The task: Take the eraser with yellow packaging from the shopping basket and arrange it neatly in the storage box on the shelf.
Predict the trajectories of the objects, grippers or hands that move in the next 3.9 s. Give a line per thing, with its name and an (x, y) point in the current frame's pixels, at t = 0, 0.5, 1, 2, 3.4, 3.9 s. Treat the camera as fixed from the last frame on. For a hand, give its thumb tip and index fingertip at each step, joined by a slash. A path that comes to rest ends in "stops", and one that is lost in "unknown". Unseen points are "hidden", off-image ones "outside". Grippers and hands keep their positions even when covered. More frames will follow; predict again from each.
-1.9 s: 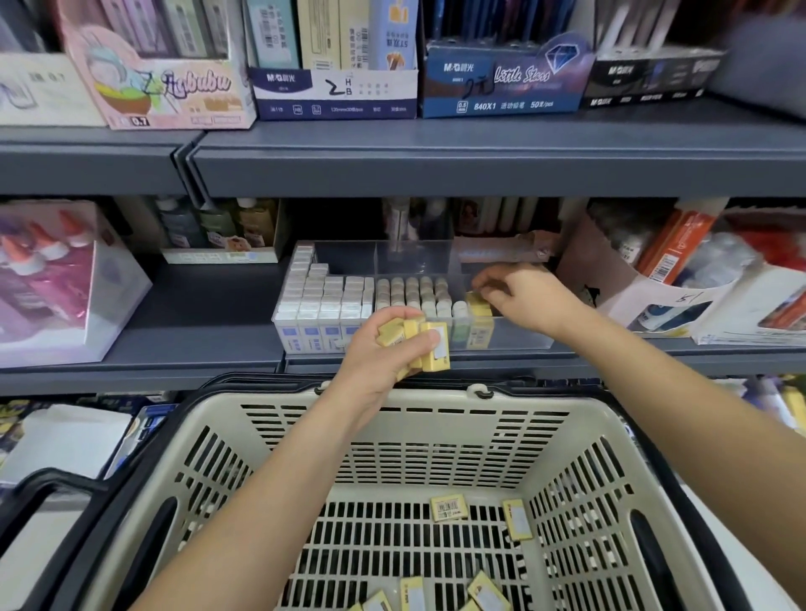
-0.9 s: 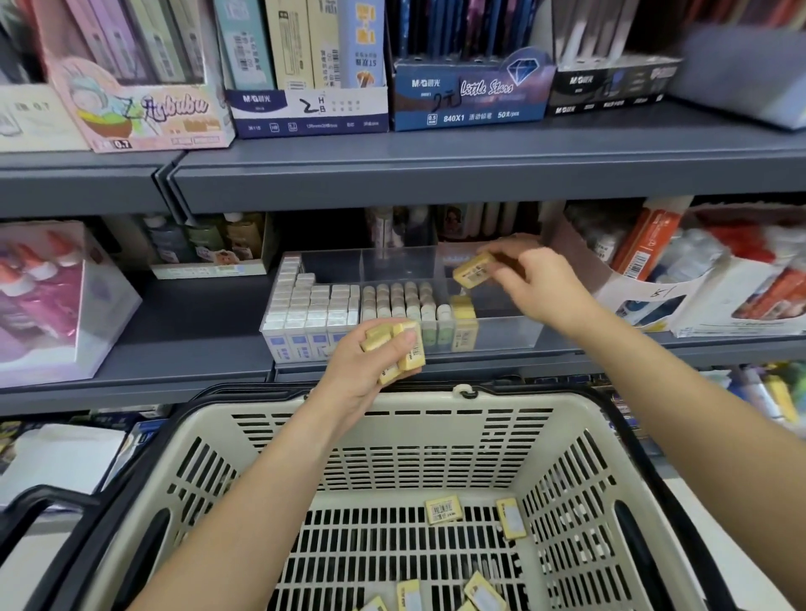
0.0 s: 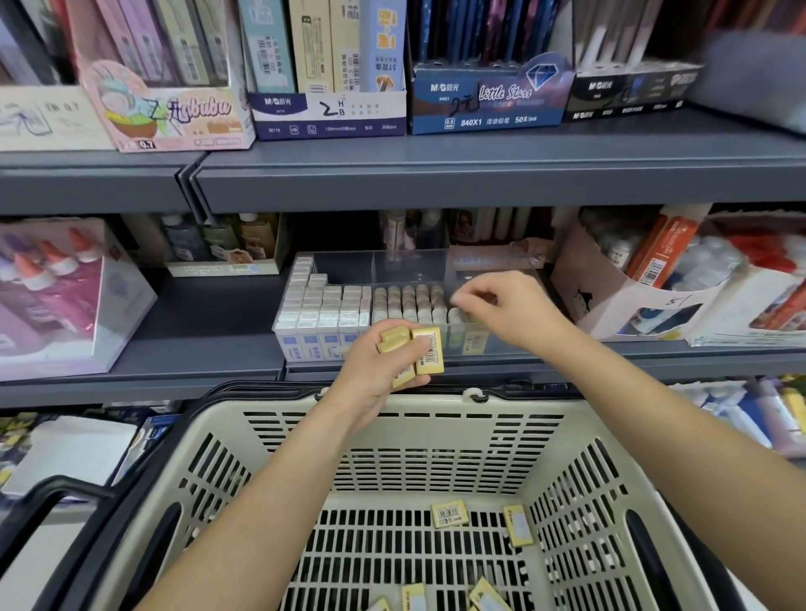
yellow eraser: (428, 349) (480, 306) (496, 337) stops
yellow eraser: (394, 338) (399, 344) (403, 351) (498, 289) hidden hidden
yellow eraser: (402, 373) (408, 373) (393, 337) (404, 355) (457, 331) (494, 306)
left hand: (427, 341)/(420, 328) (433, 341)/(427, 337) (411, 350)/(422, 331) (413, 349)/(414, 334) (442, 362)/(447, 343) (425, 384)/(431, 375)
right hand: (456, 293)/(451, 299) (495, 301)/(495, 296) (508, 314)/(498, 320) (509, 287)/(508, 281) (465, 322)/(459, 317) (503, 300)/(495, 298)

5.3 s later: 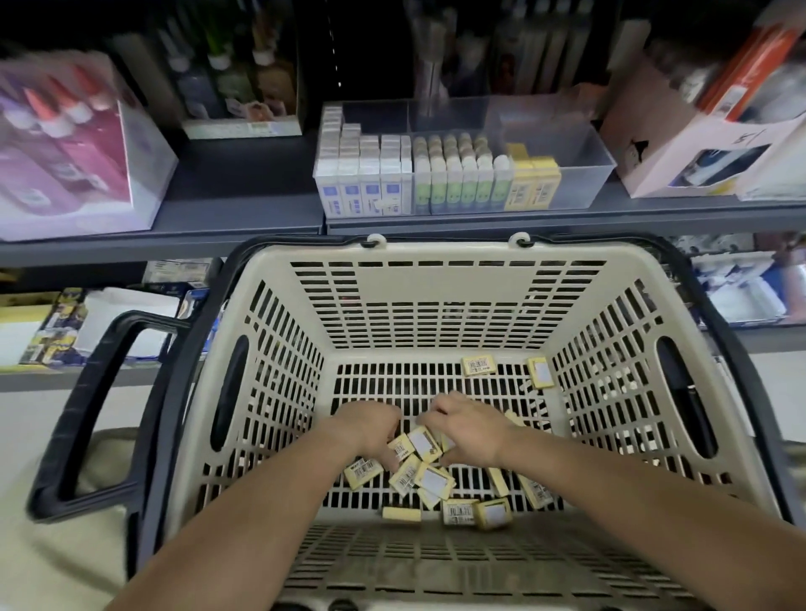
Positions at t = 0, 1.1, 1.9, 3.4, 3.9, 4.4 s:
yellow eraser: (442, 440) (456, 381) (442, 370) (438, 359) (537, 232) (546, 141)
yellow eraser: (424, 443) (436, 373) (425, 360) (428, 368) (501, 244) (497, 197)
yellow eraser: (401, 447) (413, 366) (402, 367) (422, 369) (476, 228) (468, 190)
left hand: (396, 467)/(391, 438) (432, 384)/(433, 367) (429, 359)/(428, 354) (445, 332)/(452, 335) (505, 239)/(504, 206) (495, 192)/(486, 173)
right hand: (438, 457)/(417, 413) (442, 365)/(438, 378) (435, 347)/(433, 343) (443, 340)/(444, 330) (542, 221)/(537, 213) (560, 132)/(547, 126)

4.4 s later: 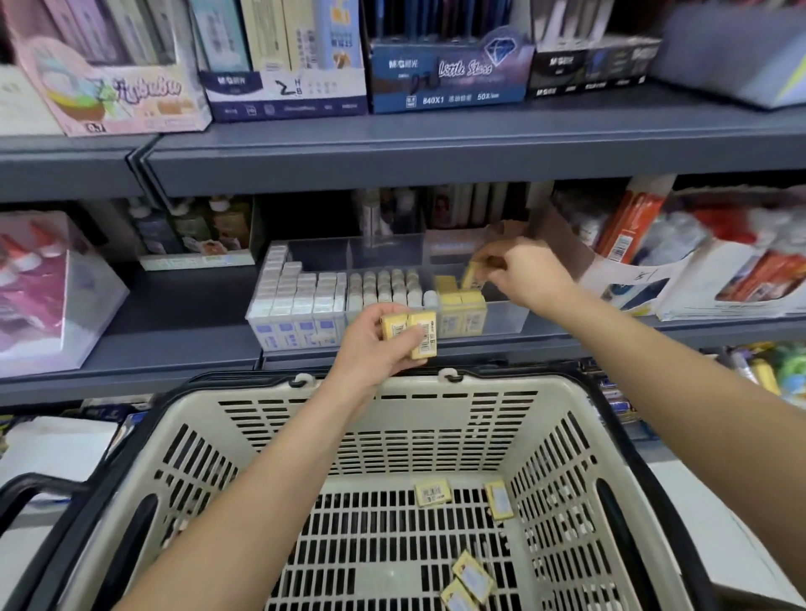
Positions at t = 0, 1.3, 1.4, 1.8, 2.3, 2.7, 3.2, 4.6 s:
yellow eraser: (423, 334) (473, 266) (469, 271) (466, 281) hidden hidden hidden hidden
yellow eraser: (395, 328) (406, 324) (406, 324) (409, 330) (469, 293) (501, 287) (496, 318) (496, 319)
left hand: (421, 329)/(412, 312) (413, 319)/(416, 305) (414, 321)/(416, 307) (415, 327)/(416, 312) (423, 329)/(427, 318) (409, 336)/(415, 329) (396, 349)/(406, 342) (326, 576)/(331, 575)
right hand: (483, 268)/(472, 261) (486, 256)/(477, 247) (483, 263)/(473, 252) (479, 272)/(470, 273) (479, 284)/(475, 279) (510, 271)/(510, 264) (519, 301)/(500, 291) outside/(359, 576)

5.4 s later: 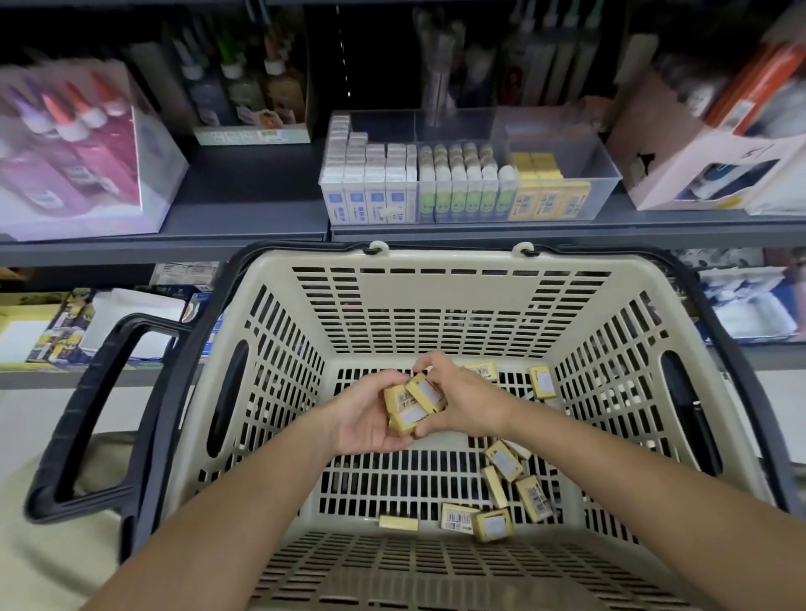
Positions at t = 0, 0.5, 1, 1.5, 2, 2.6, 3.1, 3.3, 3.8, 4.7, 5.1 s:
yellow eraser: (426, 393) (485, 316) (588, 156) (568, 183) hidden hidden hidden hidden hidden hidden hidden
yellow eraser: (411, 415) (446, 349) (503, 221) (504, 214) (515, 205) (551, 184) (603, 135) (575, 163) (567, 170) hidden hidden
yellow eraser: (398, 399) (432, 326) (494, 184) (493, 181) (507, 175) (519, 169) (508, 181) (506, 182) (504, 180) (588, 148) (565, 158)
yellow eraser: (402, 425) hidden hidden hidden hidden (516, 202) (507, 207) stops
left hand: (415, 378)/(430, 399) (450, 311)/(464, 317) (518, 188)/(511, 175) (517, 185)/(508, 174) (521, 171)/(519, 168) (535, 167)/(531, 161) (528, 180)/(529, 165) (526, 180)/(528, 165) (523, 179)/(528, 162) (509, 202)/(525, 191) (511, 201)/(528, 192)
right hand: (415, 430)/(411, 372) (488, 323)/(485, 311) (605, 150)/(603, 141) (574, 171)/(558, 175) (529, 199)/(525, 166) (572, 169)/(559, 168) (619, 117)/(610, 117) (582, 148)/(574, 149) (571, 150)/(554, 151) (603, 121)/(594, 118) (579, 150)/(567, 146)

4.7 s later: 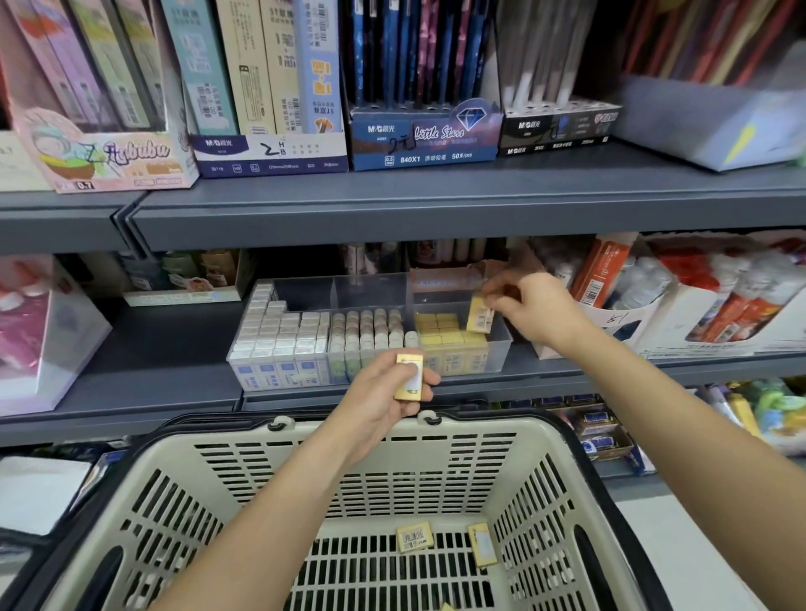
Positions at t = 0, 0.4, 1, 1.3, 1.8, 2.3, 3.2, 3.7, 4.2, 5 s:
yellow eraser: (408, 377) (409, 376) (424, 369) (433, 367) (485, 301) (470, 319) hidden hidden hidden hidden
yellow eraser: hidden hidden hidden hidden hidden hidden outside outside outside (301, 601)
yellow eraser: hidden hidden hidden hidden hidden hidden outside outside outside (309, 597)
yellow eraser: (414, 537) (414, 537) (414, 537) (414, 537) (414, 537) (414, 537) (414, 537) (414, 537) (414, 537) (360, 575)
left hand: (412, 369)/(426, 357) (413, 368)/(428, 359) (432, 370)/(442, 357) (427, 371)/(440, 354) (399, 362)/(404, 353) (374, 417)/(386, 412) outside outside outside (339, 556)/(338, 572)
right hand: (487, 294)/(481, 290) (478, 310)/(468, 306) (422, 341)/(422, 350) (437, 364)/(427, 353) (497, 289)/(491, 284) (484, 312)/(468, 314) outside outside outside/(353, 603) (377, 587)/(363, 561)

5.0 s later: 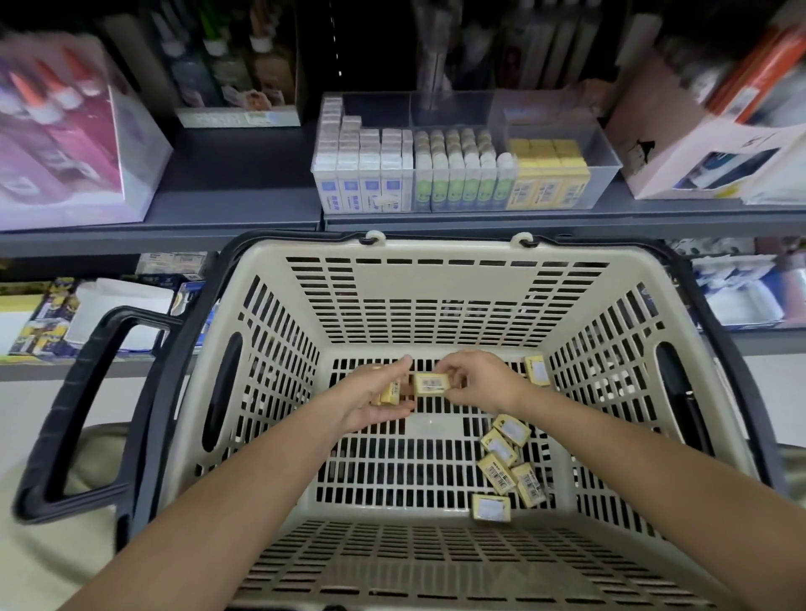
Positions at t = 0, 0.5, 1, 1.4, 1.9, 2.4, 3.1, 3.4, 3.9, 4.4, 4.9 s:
yellow eraser: (389, 393) (404, 383) (398, 389) (403, 371) (400, 296) (425, 248) (420, 171) (421, 177) (425, 176) (430, 160) (444, 160)
yellow eraser: (394, 392) (417, 383) (410, 389) (413, 371) (414, 297) (439, 251) (435, 175) (435, 183) (437, 181) (445, 163) (457, 164)
yellow eraser: (431, 384) (431, 381) (423, 385) (425, 368) (425, 302) (451, 259) (447, 183) (447, 188) (450, 186) (455, 169) (467, 168)
yellow eraser: (511, 428) (508, 424) (486, 392) (465, 361) (500, 309) (519, 274) (532, 141) (526, 98) (517, 129) hidden hidden
yellow eraser: (499, 447) (499, 447) (471, 415) (446, 386) (452, 315) (478, 279) (476, 191) (473, 192) (476, 192) (505, 146) (509, 148)
left hand: (417, 365)/(412, 381) (442, 389)/(438, 366) (442, 394)/(431, 367) (451, 366)/(440, 352) (451, 303)/(443, 277) (474, 272)/(466, 243) (466, 200)/(457, 168) (462, 206)/(455, 174) (464, 204)/(456, 172) (479, 178)/(463, 151) (490, 185)/(475, 153)
right hand: (447, 393)/(434, 374) (489, 436)/(503, 407) (482, 448)/(482, 420) (434, 374)/(440, 354) (486, 297)/(468, 288) (502, 291)/(478, 254) (537, 137)/(535, 124) (540, 82)/(528, 81) (524, 111)/(509, 119) (501, 154)/(497, 142) (504, 147)/(508, 135)

